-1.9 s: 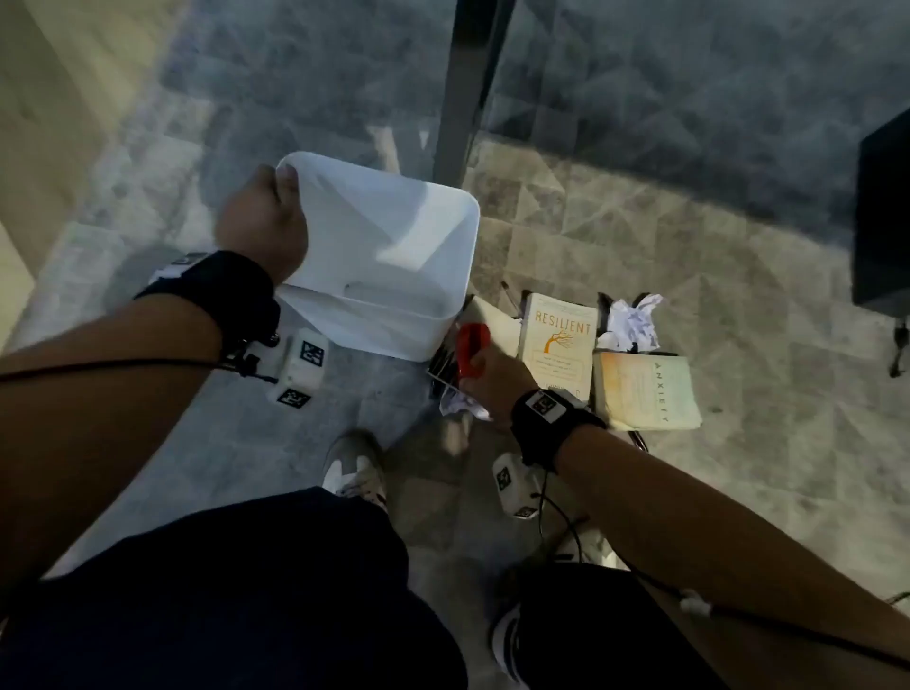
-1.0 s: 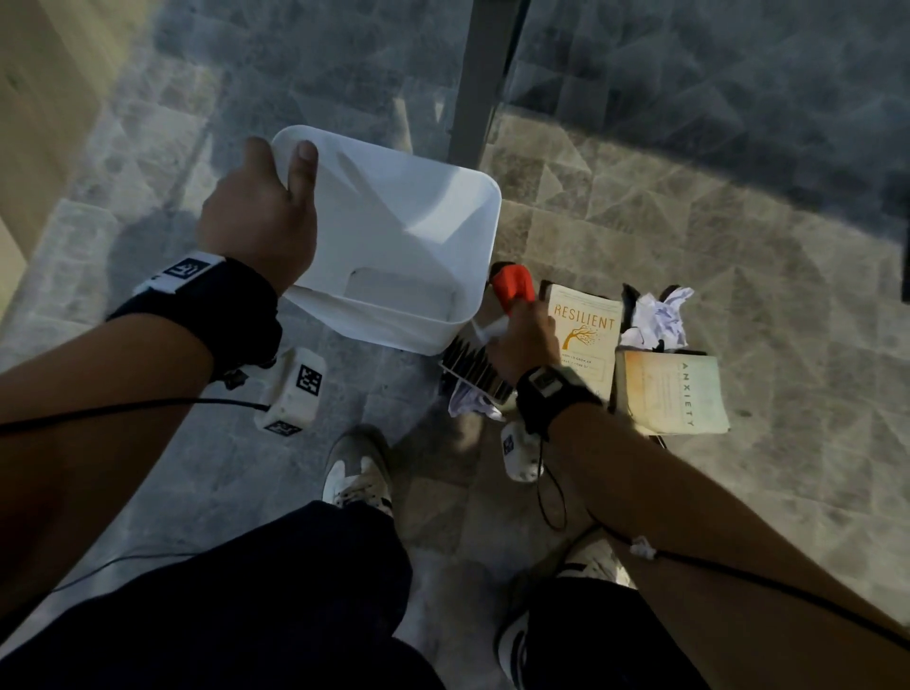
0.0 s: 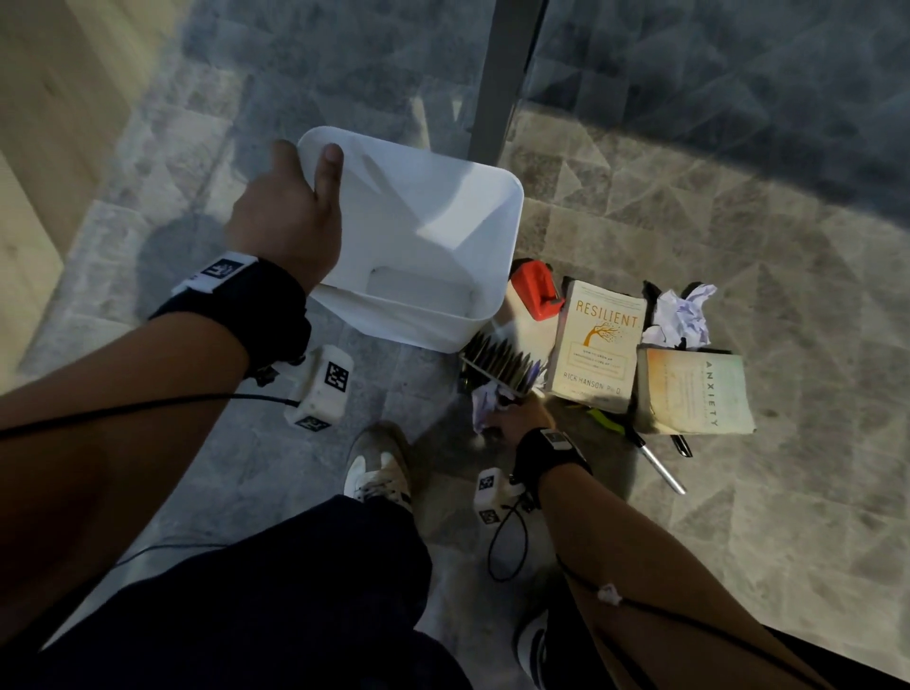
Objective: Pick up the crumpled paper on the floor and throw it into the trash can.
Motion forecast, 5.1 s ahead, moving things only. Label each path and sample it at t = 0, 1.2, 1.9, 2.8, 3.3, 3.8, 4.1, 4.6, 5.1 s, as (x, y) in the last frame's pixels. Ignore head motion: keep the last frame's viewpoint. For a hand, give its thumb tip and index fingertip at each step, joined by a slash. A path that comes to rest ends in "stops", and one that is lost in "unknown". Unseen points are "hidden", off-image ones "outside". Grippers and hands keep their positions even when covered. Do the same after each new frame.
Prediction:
white book with pen-pattern cover: (512, 346) (511, 343) (580, 344) (607, 339) stops
crumpled white paper: (489, 405) (416, 295) (416, 295) (416, 295) (416, 295) hidden hidden hidden hidden
crumpled white paper: hidden hidden (487, 345) (492, 329) (495, 188) (440, 293) (440, 293) (440, 293) hidden
crumpled white paper: hidden hidden hidden (541, 346) (541, 346) (541, 346) (541, 346) (570, 329) (431, 254)
left hand: (329, 149)/(295, 168) (302, 158)/(299, 177) stops
right hand: (476, 418)/(495, 410) (515, 370)/(522, 386) (622, 349)/(605, 356) (466, 360)/(470, 350) (504, 244)/(491, 234) (527, 381)/(531, 378) (532, 398)/(529, 370) (562, 327)/(577, 319) (469, 232)/(528, 177)

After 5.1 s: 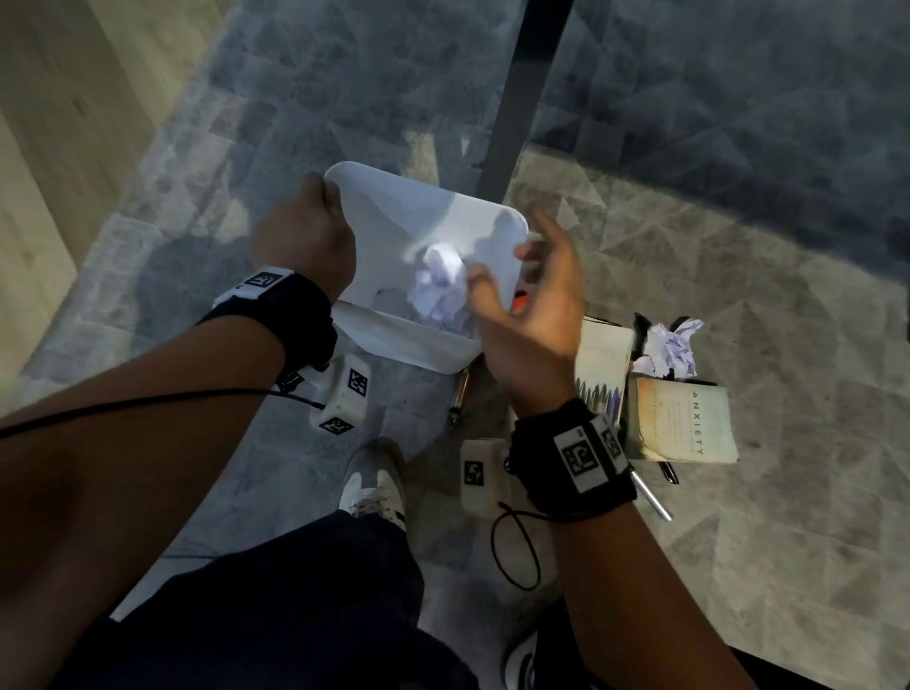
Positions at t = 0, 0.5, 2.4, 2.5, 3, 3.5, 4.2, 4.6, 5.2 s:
Resilient book: hidden (589, 424) (550, 356) stops
Anxiety book: (685, 421) (685, 421) (699, 417) (702, 411) (607, 325) stops
crumpled white paper: (441, 282) (456, 316) (456, 316) (456, 316) (456, 316) (456, 316) (456, 316) hidden hidden
crumpled white paper: hidden hidden (646, 411) (646, 411) (646, 411) (646, 411) (646, 405) (537, 215) hidden
right hand: (480, 265)/(535, 219) (582, 403)/(560, 407) (660, 429)/(647, 423) (667, 420)/(659, 414) (625, 370)/(630, 364) (592, 427)/(588, 427) (621, 407)/(630, 405) (482, 241)/(523, 189) (640, 370)/(632, 367)

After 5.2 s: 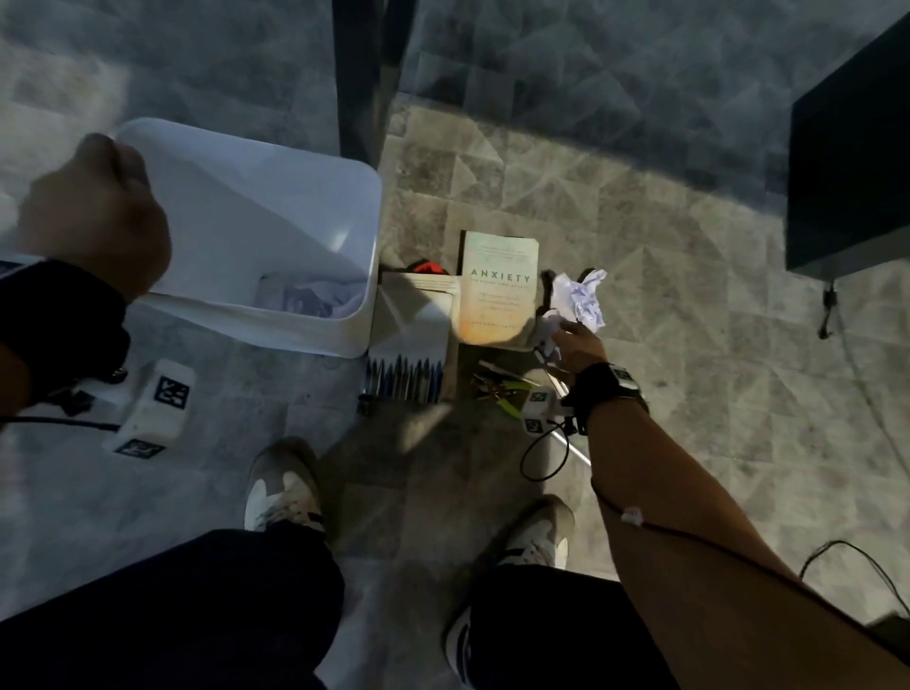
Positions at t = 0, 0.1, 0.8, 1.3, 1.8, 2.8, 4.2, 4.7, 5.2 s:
crumpled white paper: (547, 331) (547, 331) (517, 254) hidden hidden hidden hidden hidden hidden
small crumpled white paper: (590, 374) (590, 374) (590, 374) (590, 374) (588, 371) (260, 217) hidden hidden hidden
large crumpled white paper: (572, 299) (572, 299) (572, 299) (572, 299) (572, 299) (572, 299) (486, 180) (323, 284) (323, 284)
left hand: (128, 152)/(132, 182) (131, 146)/(130, 185) (117, 152)/(111, 177) (123, 147)/(123, 176) (126, 152)/(115, 182) (121, 152)/(125, 182) (122, 150)/(107, 169) (126, 150)/(122, 163) (129, 151)/(107, 169)
right hand: (545, 328)/(539, 326) (542, 340)/(545, 331) (511, 274)/(514, 269) (426, 280)/(418, 263) (560, 375)/(572, 366) (278, 221)/(349, 157) (457, 242)/(453, 216) (391, 238)/(382, 225) (560, 331)/(560, 346)

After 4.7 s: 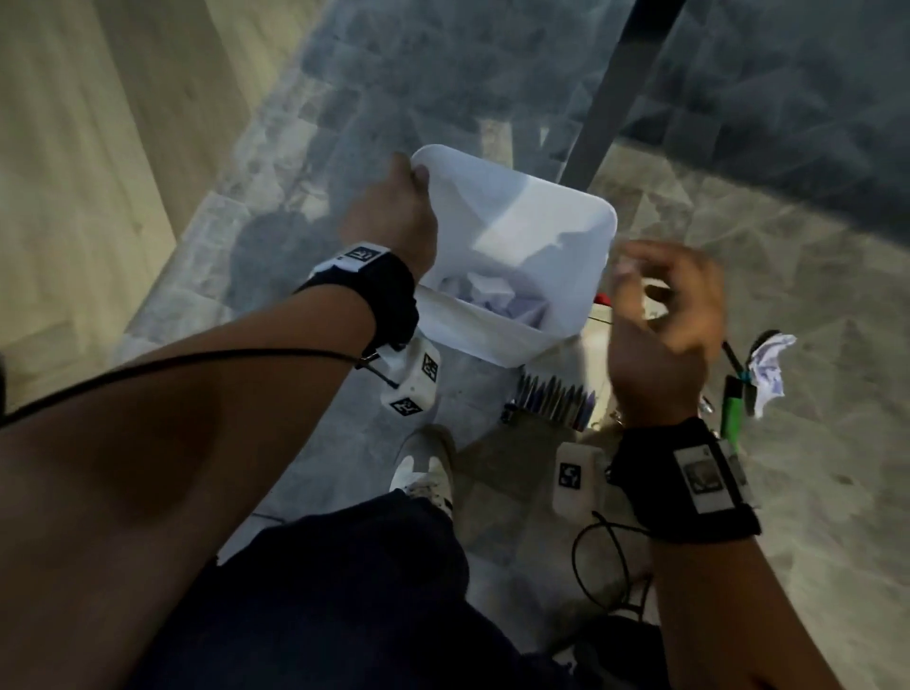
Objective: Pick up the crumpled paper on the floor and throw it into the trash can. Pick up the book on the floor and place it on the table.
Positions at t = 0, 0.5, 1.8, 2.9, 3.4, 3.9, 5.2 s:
white book with pen-pattern cover: (563, 378) (563, 378) (563, 378) (640, 398) (623, 418) (637, 433) (637, 433)
Resilient book: (617, 361) (617, 361) hidden (665, 352) (676, 409) (671, 459) (691, 475)
Anxiety book: (706, 327) (706, 327) (706, 327) (706, 327) (706, 327) (706, 327) (778, 333)
long crumpled white paper: (769, 371) (769, 371) (527, 249) (524, 300) (524, 300) (524, 300) hidden
left hand: (420, 168)/(405, 177) (421, 169)/(393, 180) (421, 168)/(406, 185) (420, 168)/(399, 186) (419, 169)/(399, 189) (421, 168)/(398, 187) (442, 157)/(394, 143)
right hand: (634, 271)/(626, 257) (743, 391)/(732, 406) (623, 273)/(596, 293) (631, 428)/(637, 422) (642, 449)/(651, 447) (681, 472)/(688, 484) (819, 372)/(784, 362)

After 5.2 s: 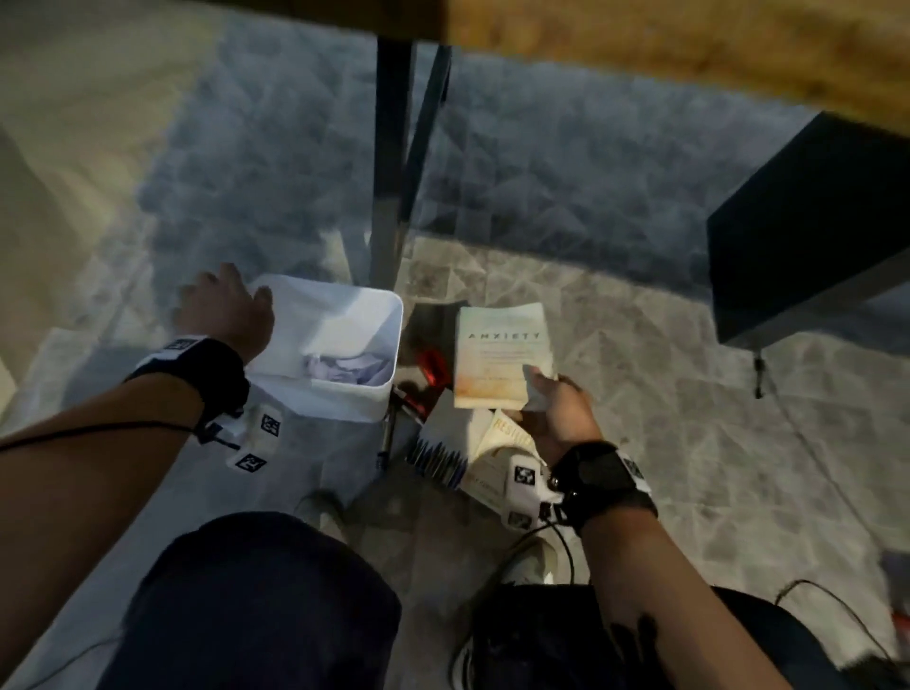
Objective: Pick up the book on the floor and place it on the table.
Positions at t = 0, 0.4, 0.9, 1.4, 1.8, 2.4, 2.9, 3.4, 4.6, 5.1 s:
Resilient book: (500, 458) (500, 458) hidden hidden hidden hidden hidden hidden (517, 443) (521, 407)
Anxiety book: (502, 356) (430, 357) hidden outside outside outside outside outside stops
left hand: (267, 288)/(231, 281) (395, 348)/(366, 322) unknown
right hand: (521, 373)/(514, 372) (480, 371)/(456, 357) unknown

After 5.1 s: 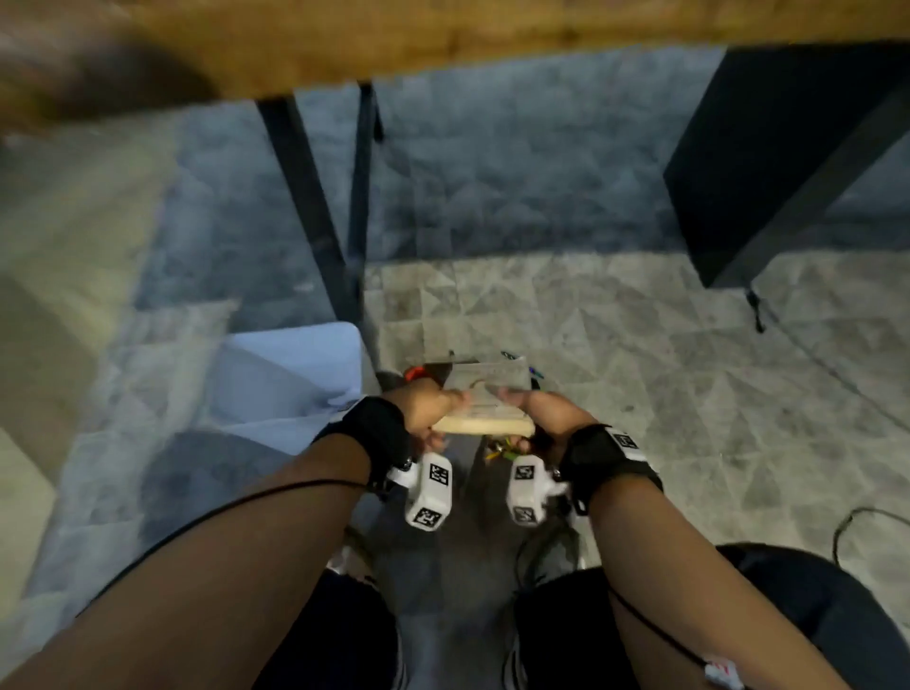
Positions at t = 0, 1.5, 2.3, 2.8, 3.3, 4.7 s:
Resilient book: (481, 397) outside outside outside outside hidden
left hand: (468, 398)/(459, 416) outside outside outside outside unknown
right hand: (488, 397)/(489, 417) outside outside outside outside (462, 471)/(467, 477)

